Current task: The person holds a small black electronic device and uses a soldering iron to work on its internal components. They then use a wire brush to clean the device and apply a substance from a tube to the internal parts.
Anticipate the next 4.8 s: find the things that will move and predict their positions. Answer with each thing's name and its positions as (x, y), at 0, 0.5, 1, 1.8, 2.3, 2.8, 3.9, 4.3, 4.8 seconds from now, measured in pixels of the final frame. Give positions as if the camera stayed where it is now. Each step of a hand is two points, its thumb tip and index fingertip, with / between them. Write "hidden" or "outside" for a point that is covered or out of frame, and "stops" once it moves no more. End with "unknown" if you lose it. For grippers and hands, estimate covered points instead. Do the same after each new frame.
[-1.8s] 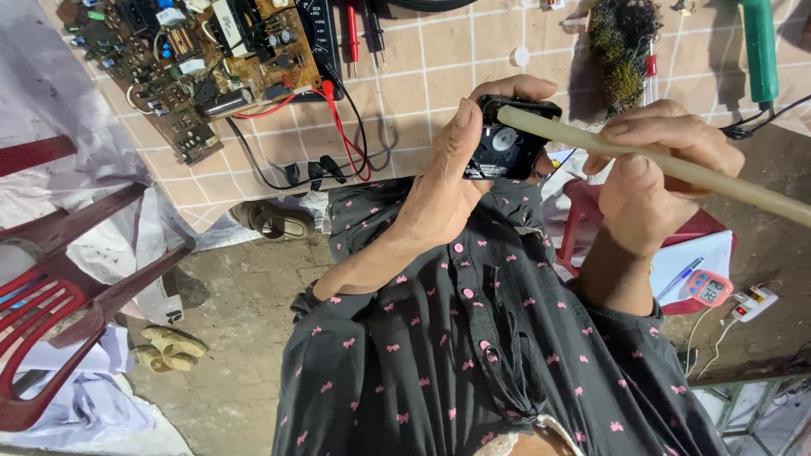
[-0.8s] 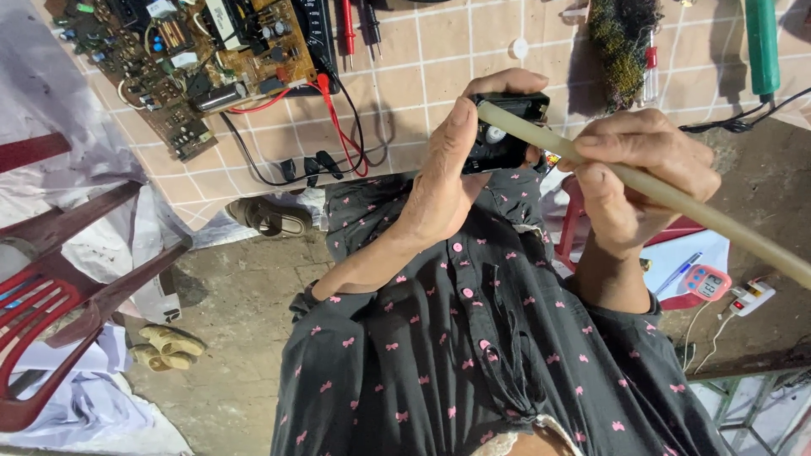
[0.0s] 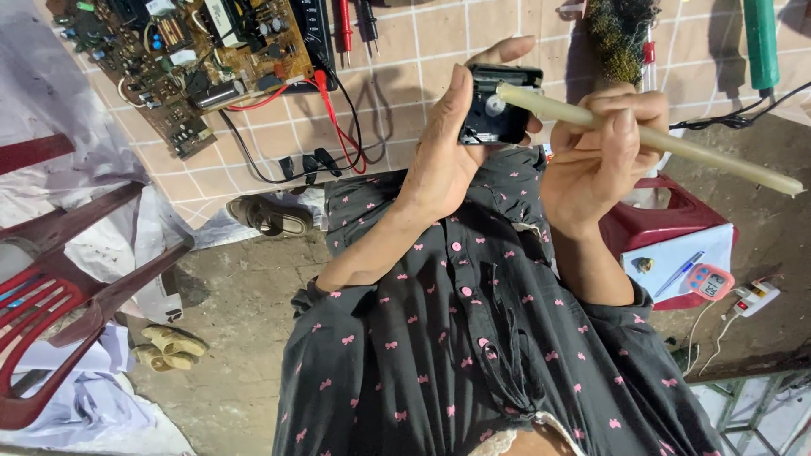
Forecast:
black plastic clock movement case: (499, 106) (489, 75) (476, 56) (456, 24) (444, 41) stops
long translucent hot glue stick: (649, 138) (666, 123) (696, 108) (772, 149) (768, 145) (727, 136) (578, 124) (625, 151) (668, 192)
small metal contact strip: hidden (533, 54) (533, 55) (533, 55) (533, 55) (533, 55) (513, 104) (500, 92) (520, 113)
left hand: (464, 74)/(526, 47) (454, 55)/(487, 47) (464, 35)/outside (489, 47)/(502, 50) (484, 44)/(493, 49) (499, 45)/(503, 45) (502, 109)/(501, 94) (503, 113)/(494, 101) (498, 116)/(510, 116)
right hand: (623, 112)/(614, 115) (652, 102)/(643, 103) (688, 86)/(670, 85) (775, 135)/(760, 134) (776, 135)/(761, 134) (735, 118)/(728, 89) (571, 125)/(563, 102) (633, 152)/(624, 147) (650, 167)/(627, 167)

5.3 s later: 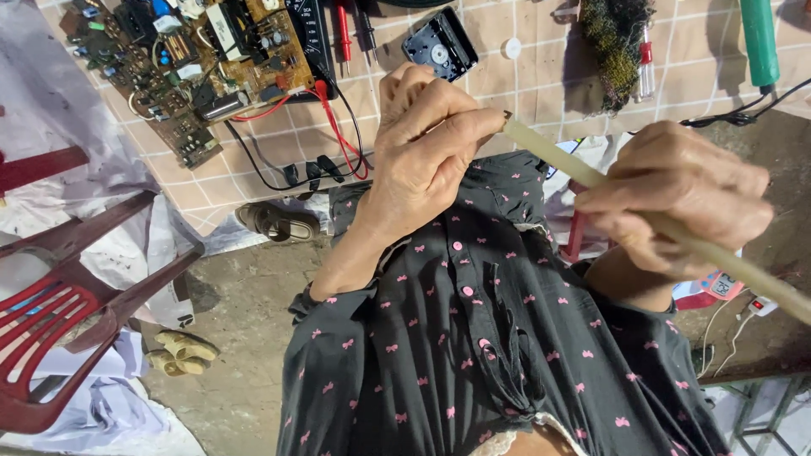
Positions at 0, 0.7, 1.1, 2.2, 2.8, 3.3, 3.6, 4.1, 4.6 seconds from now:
long translucent hot glue stick: (661, 220) (675, 209) (656, 221) (600, 206) (660, 188) (594, 199) (650, 167) (592, 42) (528, 40)
small metal contact strip: (504, 118) (505, 131) (495, 123) (487, 136) (475, 145) (474, 129) (433, 95) (464, 70) (483, 51)
left hand: (473, 109)/(504, 122) (497, 141)/(500, 128) (475, 132)/(486, 120) (482, 153)/(485, 144) (472, 164)/(471, 155) (475, 149)/(473, 136) (437, 115)/(434, 104) (474, 95)/(463, 84) (461, 107)/(414, 22)
right hand: (607, 229)/(582, 232) (641, 198)/(623, 191) (596, 187)/(587, 205) (543, 171)/(540, 164) (636, 159)/(623, 138) (530, 173)/(535, 164) (642, 128)/(588, 123) (484, 108)/(492, 98) (505, 71)/(510, 84)

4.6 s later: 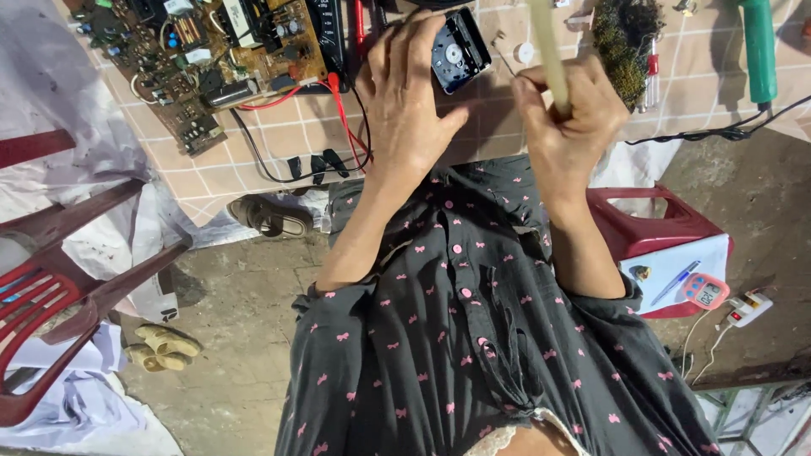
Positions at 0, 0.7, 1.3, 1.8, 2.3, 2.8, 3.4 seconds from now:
black plastic clock movement case: (457, 51) (453, 52) (463, 54) (460, 86) (462, 82) (469, 77) (478, 83)
long translucent hot glue stick: (547, 44) (480, 30) (519, 32) (459, 64) (648, 52) (597, 23) (553, 40)
left hand: (472, 109)/(434, 21) (469, 86)/(436, 21) (485, 82)/(442, 26) (479, 80)/(461, 38) (460, 66)/(455, 51) (465, 53)/(464, 41) (474, 75)/(470, 48)
right hand: (523, 74)/(527, 87) (492, 52)/(509, 75) (502, 56)/(506, 61) (513, 73)/(506, 87) (561, 74)/(573, 55) (601, 47)/outside (510, 76)/(534, 35)

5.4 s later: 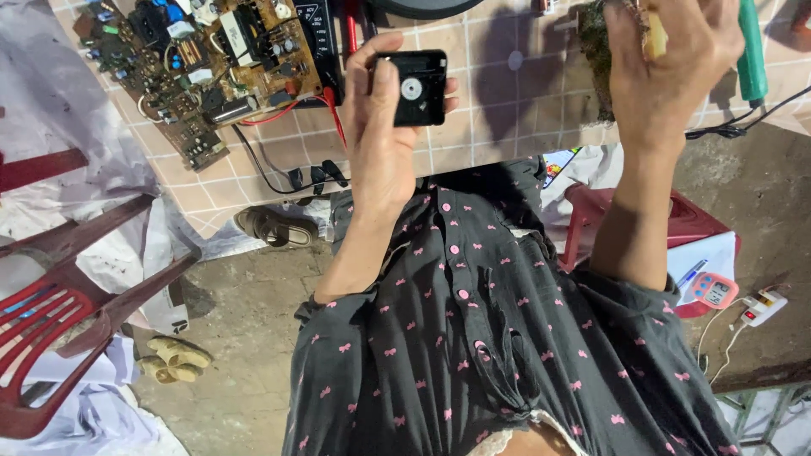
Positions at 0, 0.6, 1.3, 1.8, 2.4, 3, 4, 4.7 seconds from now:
black plastic clock movement case: (411, 89) (409, 92) (419, 113) (435, 114) (453, 104) (458, 111) (473, 121) (481, 125)
long translucent hot glue stick: (654, 32) (615, 52) stops
small white plastic gear: (514, 60) (514, 60) (514, 60) (510, 63) (513, 121) (549, 146) (550, 133) (487, 145)
dark brass wire wool scrubber: (601, 57) (687, 36) (624, 51) stops
left hand: (388, 74)/(398, 50) (374, 81)/(396, 51) (390, 111)/(406, 72) (405, 109)/(427, 76) (424, 99)/(443, 73) (428, 110)/(443, 79) (437, 121)/(459, 87) (450, 129)/(474, 97)
right hand: (598, 21)/outside (669, 30)/outside (604, 32)/(611, 30) (530, 58)/(522, 50) (526, 101)/(525, 107) (563, 137)/(566, 140) (556, 132)/(564, 135) (493, 141)/(500, 140)

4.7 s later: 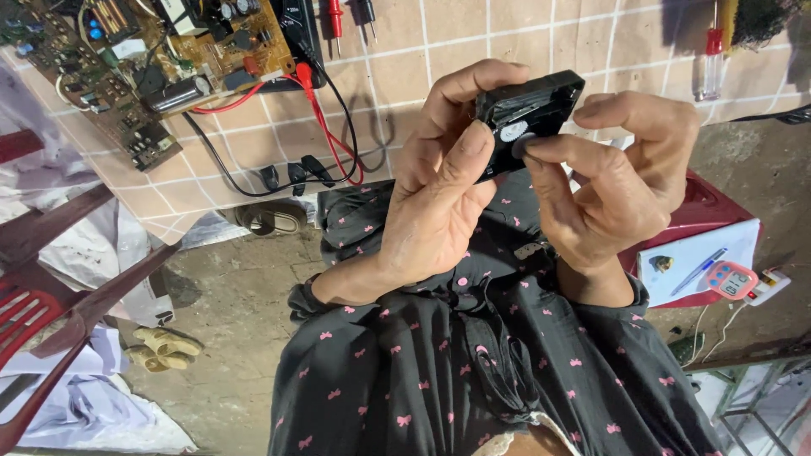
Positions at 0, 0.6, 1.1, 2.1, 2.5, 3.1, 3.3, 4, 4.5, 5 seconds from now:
black plastic clock movement case: (523, 123) (514, 120) (514, 121) (508, 118) (504, 110) (468, 91) (466, 91) (466, 91) (472, 94) (487, 103)
small white plastic gear: (523, 147) (507, 152) (502, 154) (514, 145) (516, 144) (492, 124) (492, 122) (498, 113) (500, 116) (506, 129)
small pink plastic gear: outside outside outside outside outside outside outside outside (683, 40) (582, 124)
left hand: (479, 131)/(512, 80) (475, 127)/(501, 81) (478, 131)/(517, 75) (473, 113)/(510, 66) (470, 104)/(504, 53) (429, 89)/(462, 34) (428, 89)/(459, 35) (425, 86)/(460, 34) (435, 95)/(465, 39) (449, 103)/(482, 46)
right hand: (533, 142)/(542, 139) (513, 128)/(517, 136) (514, 127)/(515, 138) (509, 135)/(520, 124) (612, 107)/(604, 108) (655, 12)/(661, 1) outside outside (671, 40)/(686, 29) (610, 124)/(598, 124)

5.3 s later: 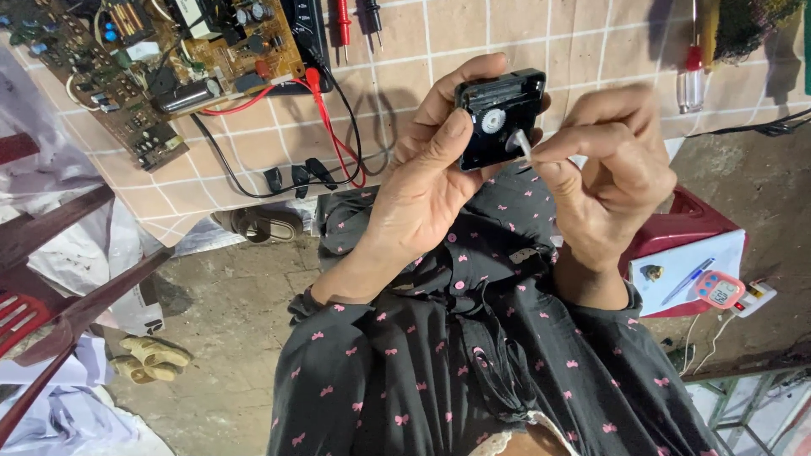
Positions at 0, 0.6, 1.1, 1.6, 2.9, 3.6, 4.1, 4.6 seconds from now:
black plastic clock movement case: (499, 120) (507, 125) (515, 133) (518, 125) (506, 107) (480, 91) (480, 89) (472, 89)
small white plastic gear: (513, 142) hidden hidden hidden (525, 130) (501, 115) (502, 113) (495, 112)
small pink plastic gear: (525, 146) (512, 141) (509, 139) (513, 127) (502, 108) (475, 93) (474, 91) (468, 92)
left hand: (468, 118)/(499, 67) (477, 130)/(505, 77) (488, 143)/(518, 87) (493, 124)/(518, 75) (478, 98)/(504, 52) (442, 86)/(471, 37) (442, 84)/(472, 37) (438, 84)/(464, 38)
right hand: (543, 144)/(543, 148) (525, 135)/(527, 131) (518, 127)/(572, 100) (521, 117)/(570, 88) (547, 166)/(551, 126) outside unknown

